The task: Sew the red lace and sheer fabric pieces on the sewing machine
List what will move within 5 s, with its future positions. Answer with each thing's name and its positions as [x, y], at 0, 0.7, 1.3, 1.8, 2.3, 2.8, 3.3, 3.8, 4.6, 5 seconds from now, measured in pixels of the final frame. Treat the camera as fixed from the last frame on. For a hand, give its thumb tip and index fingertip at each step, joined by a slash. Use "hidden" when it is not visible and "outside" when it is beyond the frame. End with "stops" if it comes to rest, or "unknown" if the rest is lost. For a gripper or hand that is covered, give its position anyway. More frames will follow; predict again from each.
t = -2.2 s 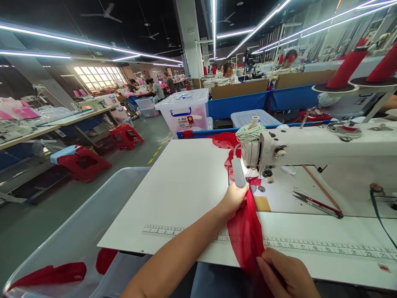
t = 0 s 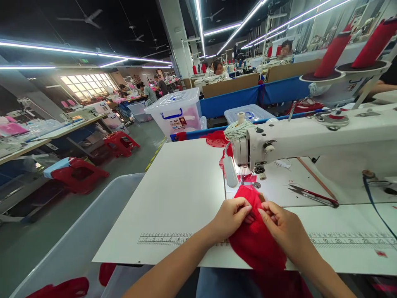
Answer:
left hand: [254, 206]/[247, 215] [253, 207]/[248, 211] [240, 203]/[237, 200] [241, 212]/[244, 208] [241, 207]/[235, 207] [239, 192]/[239, 201] [253, 208]/[247, 192] [255, 209]/[246, 192] [245, 200]/[243, 197] [248, 203]/[244, 193]
right hand: [260, 209]/[259, 212] [270, 215]/[268, 219] [281, 218]/[277, 220] [260, 199]/[254, 191] [251, 203]/[242, 206] [261, 204]/[246, 196] [258, 203]/[245, 195] [258, 201]/[246, 193] [254, 201]/[243, 195] [254, 200]/[245, 195]

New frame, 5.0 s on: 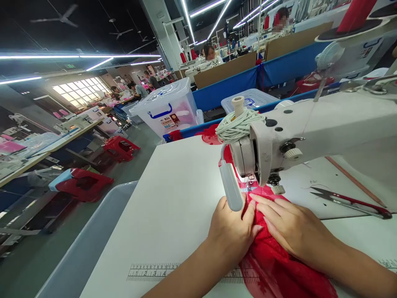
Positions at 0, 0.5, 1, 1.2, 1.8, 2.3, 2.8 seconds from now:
right hand: [268, 216]/[255, 207] [268, 216]/[255, 204] [268, 214]/[257, 205] [269, 214]/[257, 206] [270, 212]/[257, 203] [270, 209]/[256, 201] [272, 209]/[256, 200]

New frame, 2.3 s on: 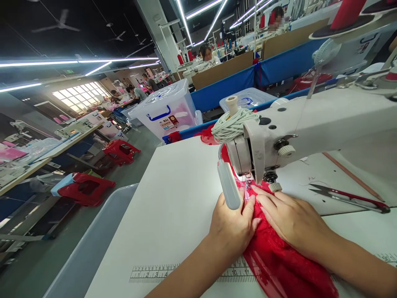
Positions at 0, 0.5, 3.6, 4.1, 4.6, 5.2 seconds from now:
red lace and sheer fabric: [276, 250] [275, 252] [271, 242] stops

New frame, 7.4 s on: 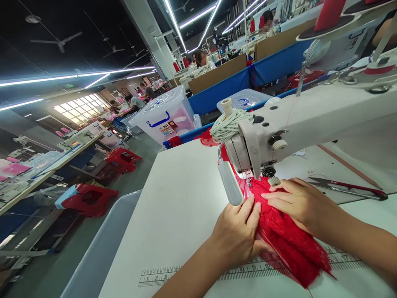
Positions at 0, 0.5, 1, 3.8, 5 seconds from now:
red lace and sheer fabric: [280, 230] [278, 225] [276, 221] [256, 198] [261, 213]
left hand: [282, 263]/[260, 205] [281, 254]/[258, 199] [278, 243]/[255, 195] [270, 227]/[251, 225] [247, 228]/[249, 224]
right hand: [284, 201]/[270, 209] [279, 198]/[268, 205] [272, 198]/[263, 200] unknown

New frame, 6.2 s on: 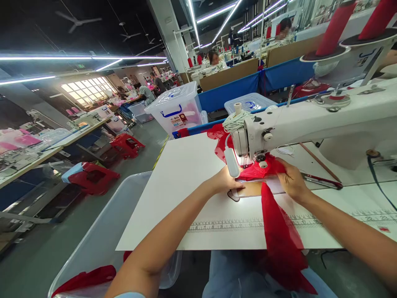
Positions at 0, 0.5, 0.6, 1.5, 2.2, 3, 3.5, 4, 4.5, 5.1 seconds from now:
red lace and sheer fabric: [257, 171] [260, 170] [259, 169] [255, 186] stops
right hand: [268, 164]/[267, 168] [270, 163]/[266, 168] [271, 164]/[267, 168] [265, 184]/[258, 189] [264, 184]/[260, 190] [264, 181]/[260, 187] [265, 183]/[264, 187] [266, 185]/[265, 191] [265, 185]/[261, 189] [261, 184]/[263, 189]

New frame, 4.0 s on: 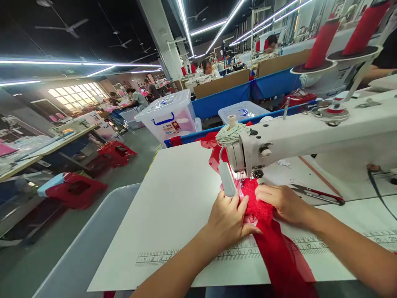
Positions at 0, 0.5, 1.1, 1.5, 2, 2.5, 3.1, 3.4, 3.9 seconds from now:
red lace and sheer fabric: [256, 207] [257, 205] [257, 204] [257, 203] [257, 203] [256, 202] [254, 201] [253, 193] [252, 194]
left hand: [266, 231]/[247, 197] [267, 233]/[248, 197] [268, 240]/[248, 205] [268, 240]/[248, 203] [267, 234]/[247, 198] [263, 226]/[246, 193] [236, 199]/[244, 203] [247, 205]/[250, 197] [252, 204]/[244, 202]
right hand: [266, 202]/[265, 209] [266, 201]/[261, 206] [262, 201]/[264, 206] [262, 199]/[264, 205] [265, 199]/[263, 204] [263, 196]/[262, 202] [259, 201]/[257, 205] [262, 196]/[267, 203] [261, 194]/[261, 199]

